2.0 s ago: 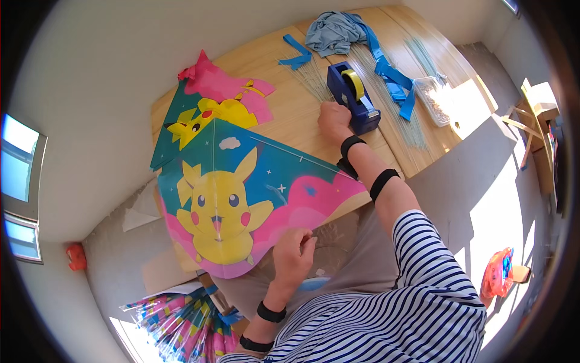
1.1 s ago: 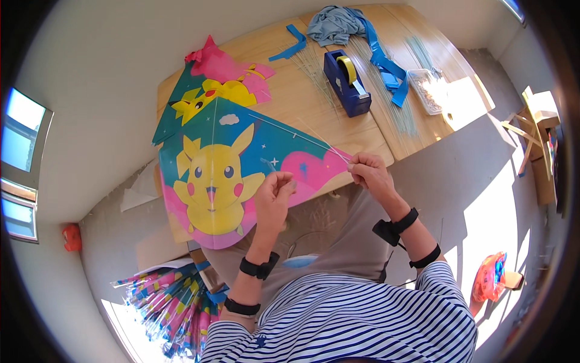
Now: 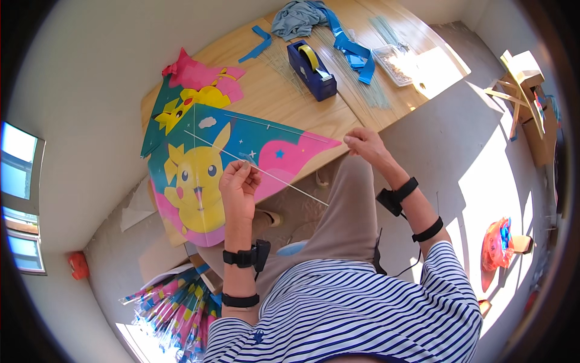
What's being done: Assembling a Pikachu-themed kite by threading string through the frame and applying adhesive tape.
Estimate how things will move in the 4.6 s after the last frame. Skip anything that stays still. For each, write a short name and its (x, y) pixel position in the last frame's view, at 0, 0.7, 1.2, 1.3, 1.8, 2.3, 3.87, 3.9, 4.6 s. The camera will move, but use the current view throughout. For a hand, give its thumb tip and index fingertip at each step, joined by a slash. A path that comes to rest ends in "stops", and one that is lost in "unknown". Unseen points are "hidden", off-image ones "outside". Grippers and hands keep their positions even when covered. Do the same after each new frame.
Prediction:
thin white kite rod: (255, 167) (264, 181) (337, 151) (356, 149) (368, 153) (368, 153) (361, 146) stops
long strip of clear tape: hidden (325, 70) (369, 134) (380, 145) (380, 161) (377, 160) (364, 147) stops
left hand: (245, 164)/(246, 166) (259, 178)/(260, 179) (330, 142)/(329, 143) (350, 138)/(349, 140) (361, 143)/(361, 143) (363, 144)/(363, 145) (323, 85)/(323, 88) (323, 85)/(323, 88) (327, 88)/(324, 90)
right hand: (346, 137)/(345, 140) (328, 71)/(331, 73) (408, 186)/(407, 191) (420, 211)/(417, 215) (408, 210)/(407, 214) (405, 215)/(404, 215) (397, 213)/(397, 211) stops

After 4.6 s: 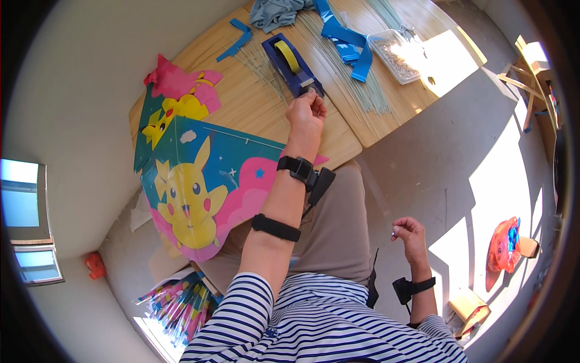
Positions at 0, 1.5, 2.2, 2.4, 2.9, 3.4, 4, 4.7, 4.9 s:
thin white kite rod: (356, 161) (286, 213) (257, 226) (260, 224) (267, 223) (258, 223) (222, 157) (244, 137) (248, 136)
long strip of clear tape: (358, 162) (287, 213) (258, 226) (261, 224) (268, 223) (260, 223) (222, 157) (244, 137) (248, 136)
left hand: (313, 89)/(309, 91) (191, 193)/(182, 190) (163, 218)/(156, 218) (168, 212)/(162, 213) (174, 212)/(166, 209) (165, 209)/(163, 210) (140, 151)/(137, 147) (179, 121)/(178, 117) (185, 119)/(183, 115)
right hand: (395, 229)/(395, 225) (383, 238)/(384, 238) (371, 237)/(372, 238) (373, 236)/(375, 238) (374, 236)/(377, 237) (370, 234)/(371, 233) (324, 164)/(325, 163) (331, 157)/(337, 155) (329, 157)/(334, 156)

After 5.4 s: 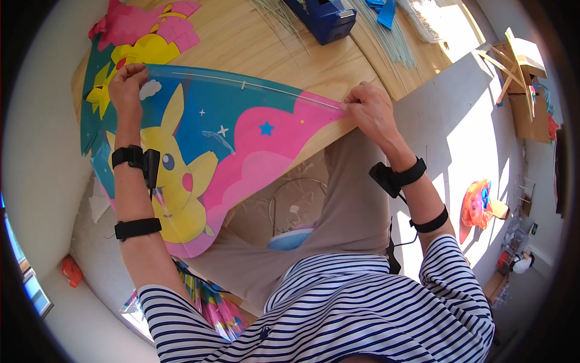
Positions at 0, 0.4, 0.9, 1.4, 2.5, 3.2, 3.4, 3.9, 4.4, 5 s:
left hand: (145, 70)/(144, 64) (145, 71)/(144, 66) (148, 72)/(146, 67) (154, 73)/(152, 69) (153, 73)/(152, 69) (154, 73)/(152, 69) (154, 73)/(152, 68) (157, 71)/(155, 68) stops

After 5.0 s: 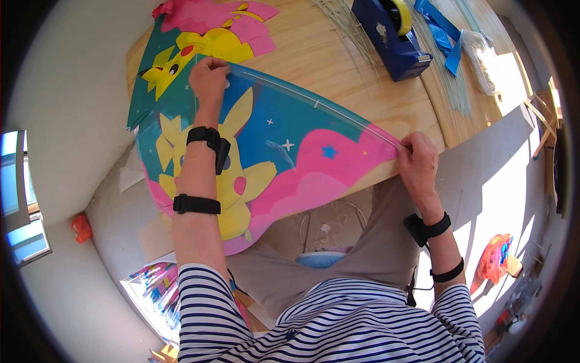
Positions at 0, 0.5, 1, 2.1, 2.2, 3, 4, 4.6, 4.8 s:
left hand: (228, 67)/(225, 64) (230, 67)/(227, 65) (226, 67)/(218, 66) (259, 97)/(240, 77) (260, 97)/(239, 77) (266, 99)/(249, 75) (306, 127)/(300, 97) stops
right hand: (403, 147)/(407, 147) (403, 148)/(407, 147) (404, 148)/(408, 148) (358, 104)/(358, 101) (346, 98)/(345, 95) (281, 80)/(280, 75) (322, 97)/(321, 93) (378, 129)/(376, 128) (404, 143)/(402, 143)

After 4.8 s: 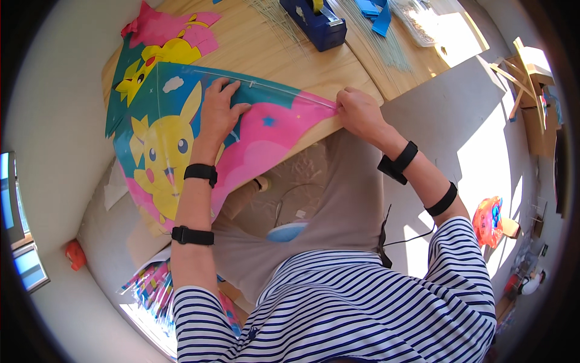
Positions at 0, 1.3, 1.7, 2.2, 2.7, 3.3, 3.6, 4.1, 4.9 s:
short piece of clear tape: hidden hidden (334, 23) (341, 33) (339, 27) (337, 37) (347, 45) (262, 80) (258, 85)
left hand: (246, 107)/(238, 83) (299, 138)/(297, 109) (299, 138)/(298, 109) (299, 137)/(298, 108) (299, 137)/(298, 108) (297, 139)/(295, 110) (301, 136)/(299, 107) (287, 144)/(278, 114) (284, 131)/(266, 104)
right hand: (344, 106)/(342, 107) (328, 13)/(333, 16) (336, 24)/(337, 26) (352, 39)/(350, 42) (344, 32)/(342, 31) (338, 43)/(337, 47) (349, 54)/(350, 56) (267, 77)/(271, 74) (263, 81)/(266, 77)

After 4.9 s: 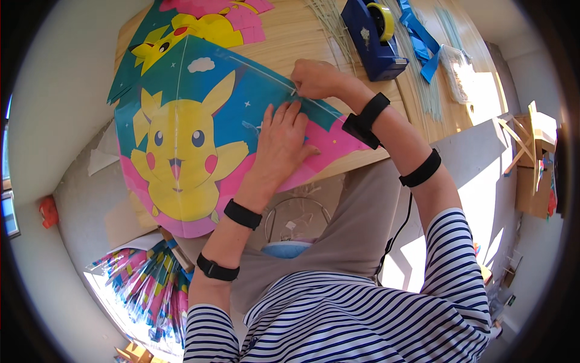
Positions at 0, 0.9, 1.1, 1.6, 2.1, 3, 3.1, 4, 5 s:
short piece of clear tape: hidden hidden hidden hidden (393, 56) (392, 70) (390, 72) (366, 72) (287, 83)
left hand: (313, 150)/(303, 119) (312, 152)/(304, 115) (312, 151)/(305, 116) (308, 149)/(297, 112) (306, 150)/(295, 110) (305, 150)/(295, 109) (306, 149)/(296, 109) (306, 145)/(295, 117) (295, 140)/(284, 122)
right hand: (300, 90)/(304, 87) (302, 91)/(303, 89) (302, 90)/(302, 86) (405, 52)/(405, 53) (402, 49)/(398, 55) (399, 73)/(393, 77) (397, 73)/(393, 75) (371, 72)/(370, 78) (289, 85)/(292, 80)

